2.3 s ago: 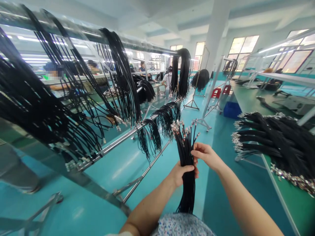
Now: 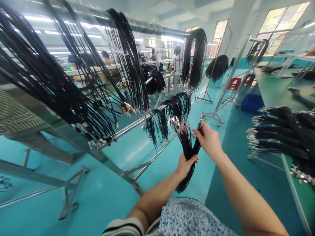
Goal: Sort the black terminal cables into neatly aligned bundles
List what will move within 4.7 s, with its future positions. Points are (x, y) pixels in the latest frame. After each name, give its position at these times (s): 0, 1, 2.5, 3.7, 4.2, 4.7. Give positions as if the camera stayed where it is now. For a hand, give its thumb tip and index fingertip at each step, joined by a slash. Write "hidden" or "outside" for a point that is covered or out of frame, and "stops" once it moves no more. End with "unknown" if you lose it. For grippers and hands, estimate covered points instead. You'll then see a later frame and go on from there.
bundle of black terminal cables: (189, 163) (196, 163) (195, 156) (212, 177) hidden hidden
left hand: (198, 155)/(196, 154) (206, 161)/(202, 162) (202, 160)/(199, 155) (208, 192)/(202, 187) (204, 213)/(207, 232) outside
right hand: (193, 130)/(197, 133) (205, 125)/(205, 122) (201, 125)/(204, 126) (204, 176)/(202, 164) unknown

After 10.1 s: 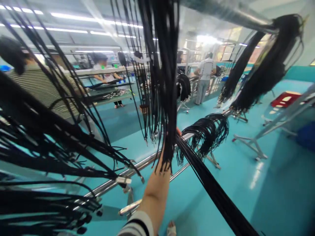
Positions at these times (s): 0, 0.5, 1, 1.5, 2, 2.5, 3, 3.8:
bundle of black terminal cables: (209, 182) outside outside outside outside outside outside outside
left hand: (176, 128)/(177, 129) (239, 176)/(230, 170) outside unknown

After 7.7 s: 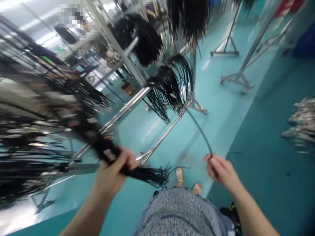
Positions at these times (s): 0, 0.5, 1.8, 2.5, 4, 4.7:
bundle of black terminal cables: (114, 157) (160, 156) (163, 136) (182, 150) (191, 154) (194, 174)
left hand: (135, 148)/(134, 149) (141, 134)/(154, 139) (164, 134)/(169, 132) (172, 121)/(170, 103) (173, 99)/(171, 106) (212, 167)/(207, 148)
right hand: (210, 156)/(205, 158) (176, 182)/(178, 180) (151, 113)/(158, 114) (172, 130)/(180, 142) (183, 129)/(192, 134) (215, 123)/(205, 123)

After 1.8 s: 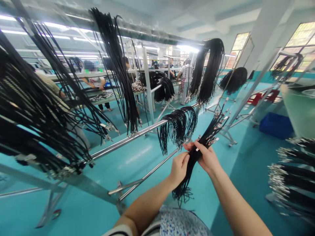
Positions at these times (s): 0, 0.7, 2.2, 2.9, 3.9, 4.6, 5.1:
bundle of black terminal cables: (193, 157) (206, 170) (211, 174) (216, 185) (215, 186) (210, 187) (209, 192)
left hand: (190, 157)/(192, 157) (205, 148)/(202, 139) (203, 137)/(201, 140) (226, 181)/(221, 171) (217, 171)/(212, 171) (209, 171)/(207, 171) (200, 167)/(197, 172)
right hand: (195, 141)/(194, 143) (198, 156)/(201, 165) (209, 155)/(211, 160) (230, 153)/(222, 154) (228, 157)/(222, 159) (217, 159)/(214, 162) (216, 156)/(215, 160)

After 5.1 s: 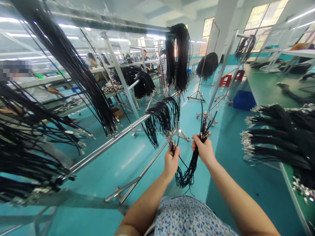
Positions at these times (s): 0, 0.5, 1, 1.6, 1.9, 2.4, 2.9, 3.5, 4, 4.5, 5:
bundle of black terminal cables: (191, 165) (186, 156) (186, 151) (176, 156) (173, 160) (173, 158) (173, 159) (168, 159) (172, 155) (175, 159) (181, 161)
pair of black terminal cables: hidden hidden hidden hidden (181, 144) (185, 137) (188, 137) (207, 149) (181, 146) (187, 161) hidden
left hand: (181, 147)/(181, 152) (186, 136)/(187, 137) (188, 134)/(189, 133) (180, 145)/(186, 146) (180, 147)/(183, 148) (182, 149)/(182, 150) (179, 149)/(181, 149) (178, 140)/(177, 142) (179, 141)/(179, 144) (185, 147)/(186, 150) (192, 158)/(191, 160)
right hand: (192, 135)/(193, 138) (180, 134)/(181, 135) (171, 126)/(178, 128) (179, 138)/(182, 137) (181, 136)/(184, 137) (186, 126)/(186, 132) (189, 133)/(188, 137) (214, 141)/(213, 144) (185, 139)/(182, 142) (181, 159)/(184, 167) (186, 125)/(185, 129)

